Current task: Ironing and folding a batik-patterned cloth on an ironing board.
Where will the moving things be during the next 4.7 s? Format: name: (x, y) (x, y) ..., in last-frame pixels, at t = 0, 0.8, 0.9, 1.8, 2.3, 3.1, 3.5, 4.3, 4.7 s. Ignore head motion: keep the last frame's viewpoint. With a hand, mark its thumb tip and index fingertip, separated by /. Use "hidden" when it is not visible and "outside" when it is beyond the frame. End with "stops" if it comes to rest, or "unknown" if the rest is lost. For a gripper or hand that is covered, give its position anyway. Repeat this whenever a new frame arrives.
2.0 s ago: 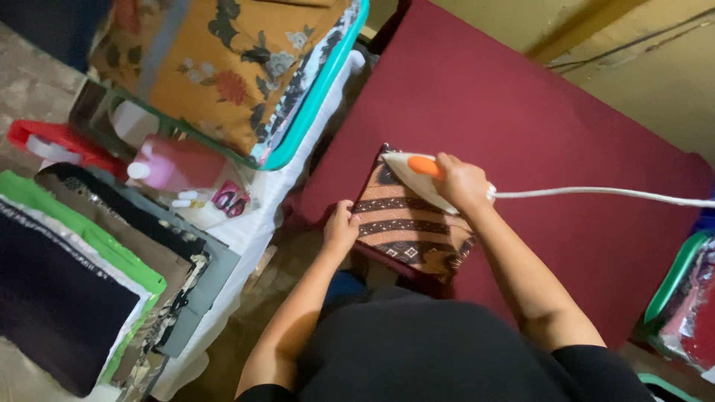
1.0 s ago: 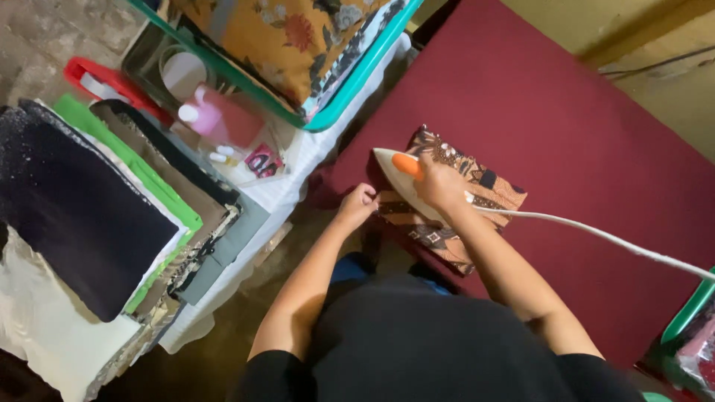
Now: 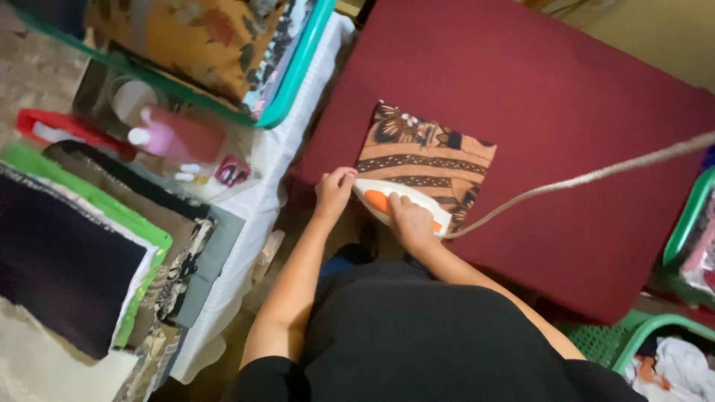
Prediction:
white iron with orange handle: (400, 207) (434, 199) (410, 186) (390, 145) (474, 182) (538, 215) (538, 215) (538, 215) (542, 188)
folded brown batik shirt: (426, 168) (426, 168) (426, 168) (426, 168) (426, 168) (397, 212) (392, 217) (427, 136) (418, 153)
left hand: (351, 175)/(354, 173) (357, 200)/(358, 190) (359, 205)/(365, 188) (353, 217)/(360, 198) (360, 214)/(351, 201) (362, 230)/(357, 231) (362, 228)/(350, 219) (368, 183)/(368, 181) (373, 210)/(369, 196)
right hand: (394, 210)/(395, 204) (434, 198)/(439, 190) (414, 185)/(415, 174) (395, 133)/(396, 127) (480, 172)/(483, 162) (395, 165)/(397, 137) (389, 165)/(388, 149) (478, 186)/(479, 178) (551, 197)/(568, 175)

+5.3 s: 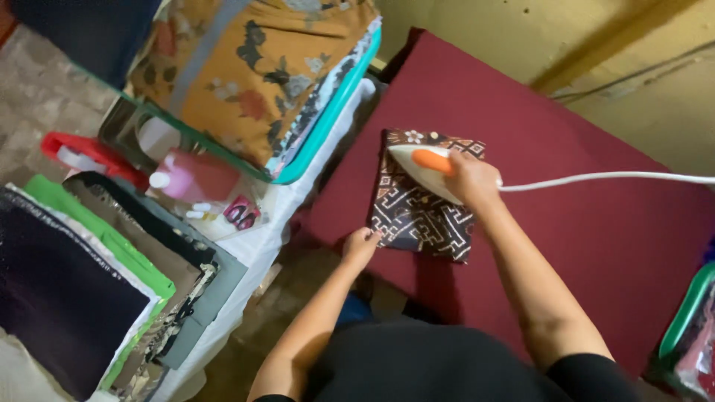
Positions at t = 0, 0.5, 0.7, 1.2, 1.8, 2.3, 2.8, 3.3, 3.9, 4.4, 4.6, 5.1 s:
white iron with orange handle: (438, 171) (427, 186) (422, 188) (404, 217) (440, 232) (454, 238) (448, 177) (466, 187) (438, 164) (428, 189) (427, 193) (407, 211)
left hand: (380, 232)/(372, 241) (378, 232)/(374, 237) (378, 232)/(372, 239) (361, 233)/(354, 231) (373, 232)/(362, 230) (375, 236)/(367, 214) (380, 255)/(375, 223) (380, 253)/(377, 222) (380, 257)/(380, 224) (379, 259)/(380, 226) (376, 247)/(370, 220) (373, 233)/(365, 228)
right hand: (450, 171)/(454, 166) (432, 176)/(436, 177) (432, 177)/(433, 175) (411, 215)/(410, 212) (452, 233)/(453, 231) (467, 239)/(468, 227) (455, 177)/(470, 173) (473, 190)/(492, 186) (448, 167)/(451, 153) (441, 187)/(446, 181) (436, 192)/(437, 177) (412, 208)/(417, 198)

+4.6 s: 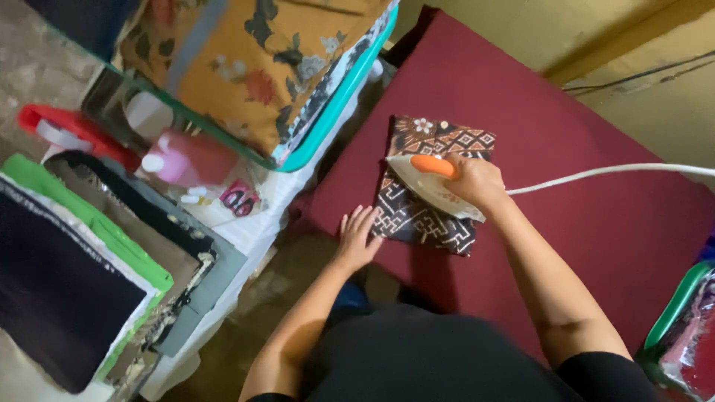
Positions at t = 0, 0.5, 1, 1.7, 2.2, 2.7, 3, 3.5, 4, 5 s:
white iron with orange handle: (436, 183) (416, 202) (397, 207) (397, 220) (462, 230) (469, 219) (451, 193) (399, 140) (396, 95) (465, 130)
left hand: (382, 239)/(376, 211) (379, 224)/(369, 219) (345, 215)/(340, 206) (342, 211)/(337, 196) (373, 202)/(364, 192) (380, 203)/(370, 203) (380, 206)/(373, 206) (378, 220)/(372, 216) stops
right hand: (446, 182)/(447, 166) (421, 199)/(426, 188) (398, 212)/(399, 205) (395, 227)/(396, 224) (481, 232)/(487, 220) (481, 221)/(489, 217) (462, 198)/(471, 182) (398, 137)/(410, 134) (396, 83)/(412, 79) (470, 121)/(481, 118)

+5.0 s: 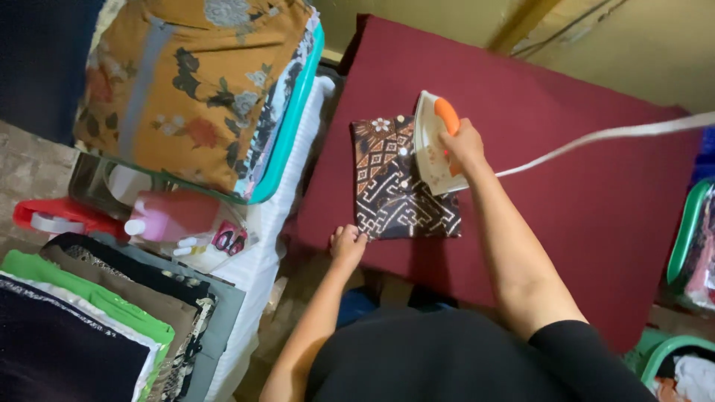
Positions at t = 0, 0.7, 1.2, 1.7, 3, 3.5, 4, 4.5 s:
white iron with orange handle: (439, 142) (467, 252) (432, 253) (436, 287) (516, 255) (567, 255) stops
folded brown batik shirt: (402, 181) (402, 181) (402, 181) (402, 181) (402, 181) (402, 181) (420, 171) (441, 233)
left hand: (365, 235)/(358, 234) (364, 238)/(355, 232) (348, 249)/(344, 242) (350, 242)/(349, 234) (374, 212)/(369, 218) (374, 208)/(370, 210) (390, 219)/(388, 220) unknown
right hand: (442, 133)/(454, 128) (469, 245)/(475, 230) (426, 243)/(425, 237) (422, 281)/(420, 271) (519, 254)/(512, 240) (404, 242)/(401, 235) (428, 211)/(418, 206) (458, 271)/(454, 268)

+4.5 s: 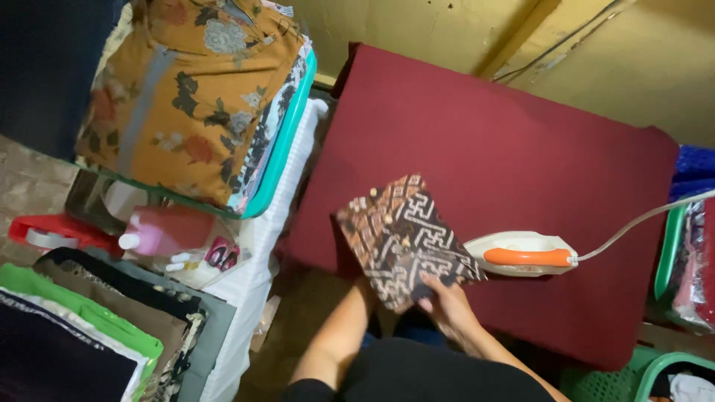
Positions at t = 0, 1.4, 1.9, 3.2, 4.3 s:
folded brown batik shirt: (407, 241) (338, 289) (348, 276) (84, 125) (110, 118)
right hand: (427, 279)/(425, 276) (431, 183)/(394, 157) (470, 274)/(452, 274) (171, 104)/(171, 93) (185, 112)/(178, 97)

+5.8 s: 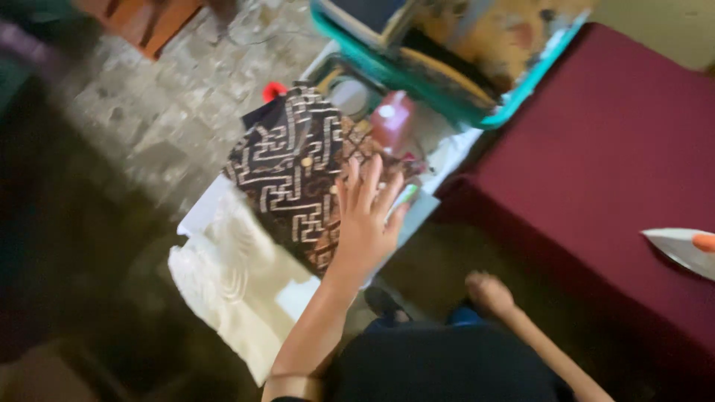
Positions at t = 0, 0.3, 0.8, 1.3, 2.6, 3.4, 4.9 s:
white iron with orange handle: (687, 250) (687, 250) (687, 250) (649, 319) outside stops
left hand: (403, 210)/(399, 179) (444, 333)/(449, 312) (523, 378)/(531, 359) (667, 350)/(711, 341) (631, 346)/(678, 332) (598, 383)/(647, 340) (601, 383)/(646, 341)
right hand: (474, 286)/(473, 278) (494, 335)/(491, 329) (599, 392)/(605, 382) outside outside outside outside

